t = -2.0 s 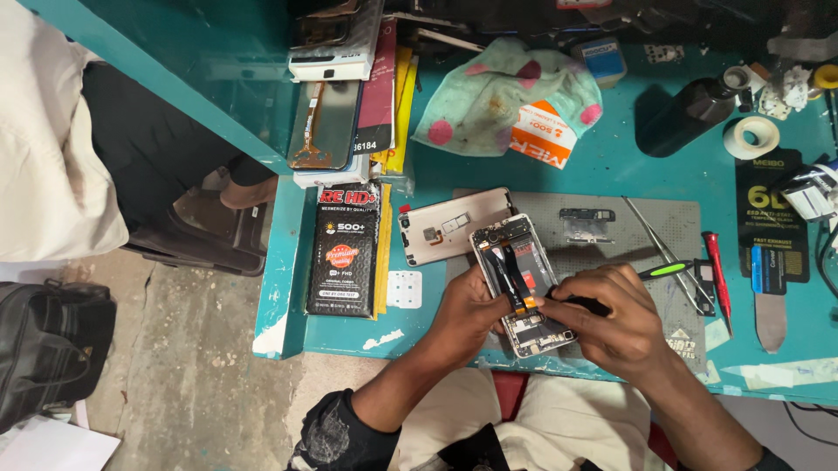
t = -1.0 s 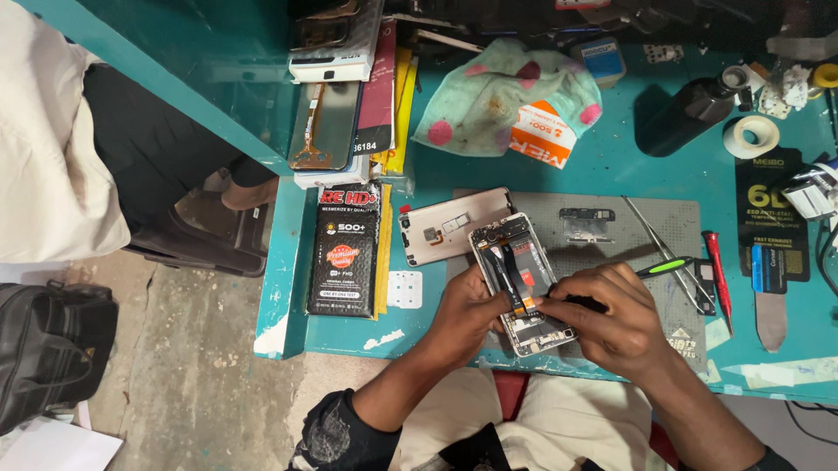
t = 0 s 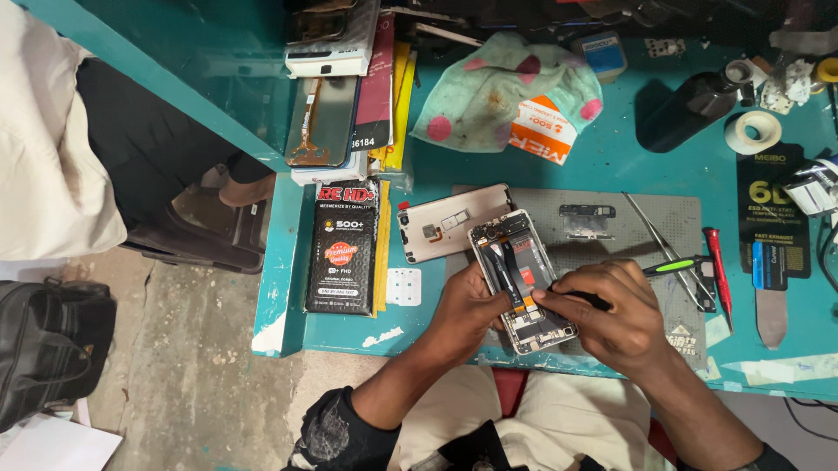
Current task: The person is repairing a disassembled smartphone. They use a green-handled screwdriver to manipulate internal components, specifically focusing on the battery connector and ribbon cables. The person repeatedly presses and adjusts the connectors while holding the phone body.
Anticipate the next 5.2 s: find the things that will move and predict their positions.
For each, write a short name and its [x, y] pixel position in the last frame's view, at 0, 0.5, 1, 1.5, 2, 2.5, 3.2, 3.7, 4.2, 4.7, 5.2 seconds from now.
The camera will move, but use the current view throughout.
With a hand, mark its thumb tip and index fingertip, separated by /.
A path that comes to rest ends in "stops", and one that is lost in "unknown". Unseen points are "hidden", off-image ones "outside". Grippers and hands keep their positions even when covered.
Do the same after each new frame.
opened smartphone body: [522, 281] [520, 286] [518, 277] [518, 278] [516, 273] [512, 264] stops
green and black handled tool: [634, 273] [620, 283] [612, 287] [615, 282] [600, 301] [566, 306] [562, 301] [563, 304] [556, 300] stops
left hand: [513, 294]/[521, 271] [511, 303]/[520, 276] [512, 293]/[517, 270] [510, 286]/[520, 273] [507, 280]/[518, 271] [510, 278]/[515, 267] stops
right hand: [565, 302]/[541, 291] [575, 307]/[542, 292] [565, 291]/[542, 291] [548, 301]/[541, 301] [560, 296]/[561, 295] [547, 309]/[556, 297] [546, 302]/[552, 297] [561, 309]/[554, 300] [559, 307]/[549, 299] stops

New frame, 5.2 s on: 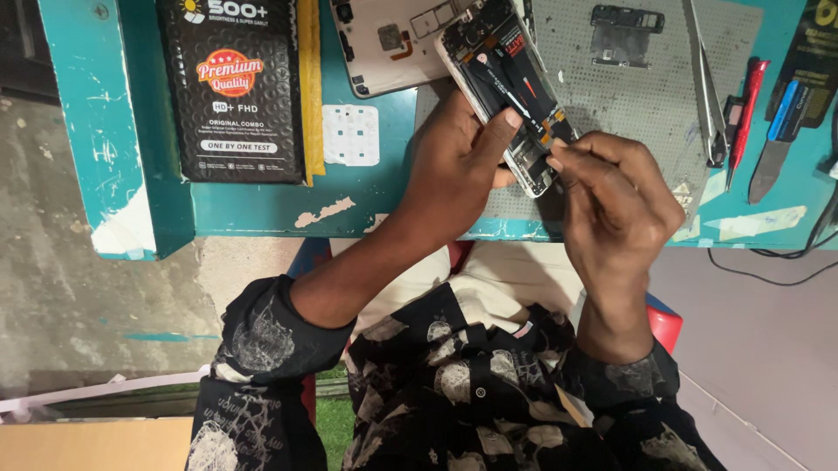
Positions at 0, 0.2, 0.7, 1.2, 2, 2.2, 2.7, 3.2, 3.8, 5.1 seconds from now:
green and black handled tool: [571, 149] [571, 149] [567, 146] [573, 147] [575, 144] [570, 143] [570, 141] [570, 140] [577, 145] [619, 179]
right hand: [568, 163]/[566, 149] [571, 165]/[563, 150] [568, 166]/[555, 147] [574, 156]/[567, 131] [565, 161]/[568, 144] [558, 167]/[554, 149] [564, 150]/[548, 138] [576, 154]/[557, 139] [569, 175]/[553, 159] [574, 164]/[568, 150]

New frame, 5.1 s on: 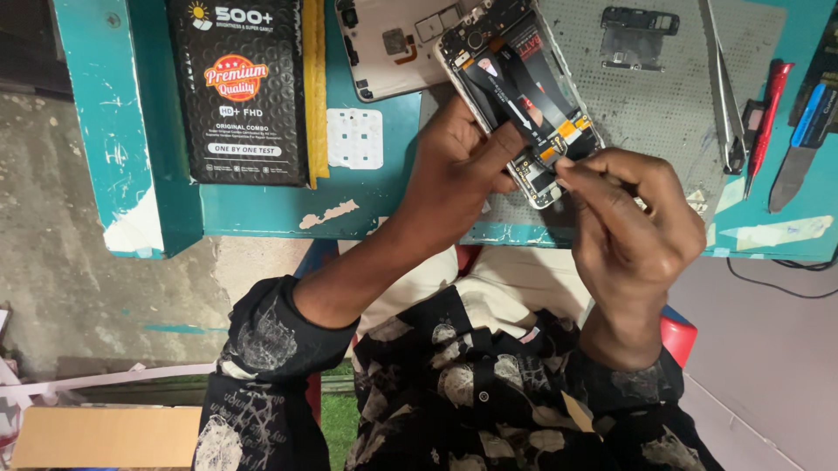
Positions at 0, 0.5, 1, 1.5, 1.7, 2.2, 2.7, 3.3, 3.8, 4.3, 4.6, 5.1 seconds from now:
green and black handled tool: [622, 190] [582, 150] [583, 153] [611, 179] [596, 175] [615, 164] [600, 177] [599, 179] [646, 206] [648, 204] stops
left hand: [520, 128]/[520, 107] [511, 123]/[516, 106] [510, 122]/[516, 106] [516, 124]/[519, 108] [519, 130]/[517, 112] [519, 136]/[513, 109] [521, 129]/[519, 110] [521, 122]/[521, 115] [518, 125]/[521, 114] [521, 132]/[521, 120] [517, 128]/[513, 133] [525, 148]/[518, 105]
right hand: [578, 174]/[571, 160] [582, 174]/[560, 158] [572, 175]/[553, 160] [611, 180]/[613, 158] [592, 178]/[597, 164] [608, 165]/[616, 153] [587, 168]/[594, 166] [575, 166]/[584, 158] [596, 173]/[590, 163] [591, 173]/[582, 160] [603, 174]/[582, 155] [608, 171]/[585, 148]

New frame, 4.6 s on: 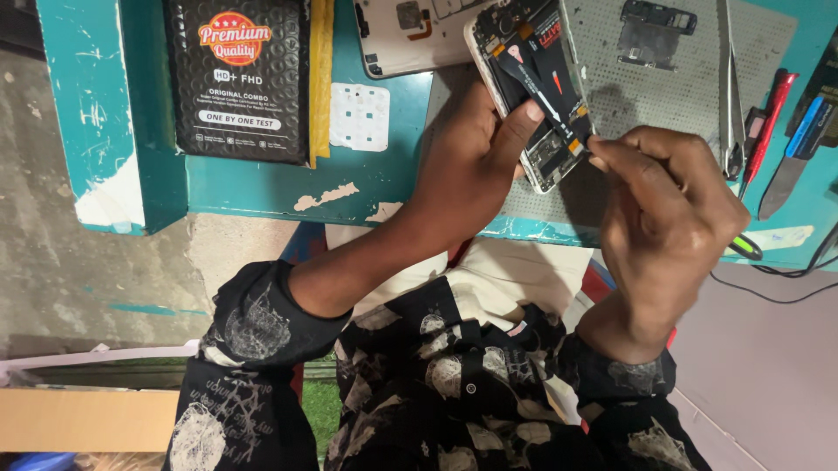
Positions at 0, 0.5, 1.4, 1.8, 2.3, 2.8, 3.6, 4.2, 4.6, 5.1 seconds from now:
green and black handled tool: [668, 194] [675, 192] [670, 190] [675, 182] [643, 148] [664, 189] [649, 183] [658, 202] [656, 186] [642, 200]
left hand: [538, 110]/[531, 115] [543, 132]/[539, 85] [546, 144]/[542, 73] [543, 143]/[540, 84] [544, 141]/[540, 76] [558, 133]/[541, 91] [555, 116]/[550, 97] [546, 107]/[543, 95] [542, 106]/[541, 89] [543, 99]/[541, 91]
right hand: [623, 164]/[606, 143] [630, 161]/[612, 135] [610, 146]/[606, 140] [621, 134]/[616, 123] [628, 139]/[635, 134] [621, 168]/[641, 167] [588, 168]/[598, 158] [596, 180]/[589, 164] [596, 155]/[594, 147] [580, 169]/[572, 161]

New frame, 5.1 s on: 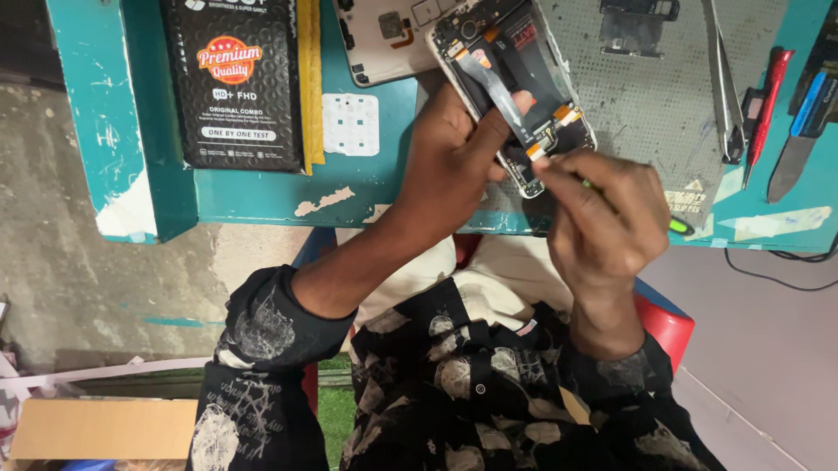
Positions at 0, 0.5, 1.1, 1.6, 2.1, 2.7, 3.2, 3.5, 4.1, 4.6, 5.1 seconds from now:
opened smartphone body: [512, 85] [514, 85] [518, 86] [525, 91] [522, 90] [518, 103] [516, 103] [516, 105] [519, 109] [515, 105] [520, 100]
green and black handled tool: [610, 195] [600, 174] [610, 171] [690, 119] [638, 71] stops
left hand: [516, 104]/[517, 96] [515, 106]/[517, 90] [525, 136]/[518, 93] [528, 147]/[526, 86] [517, 150]/[518, 108] [520, 130]/[522, 103] [503, 118]/[519, 108] [509, 115]/[522, 110] stops
right hand: [558, 168]/[546, 161] [589, 162]/[589, 153] [596, 169]/[610, 154] [679, 127]/[694, 103] [581, 151]/[575, 140] [540, 182]/[572, 138] [522, 224]/[561, 166] [517, 219]/[559, 168] [505, 216]/[551, 168] [507, 217]/[549, 168] [513, 210]/[550, 168]

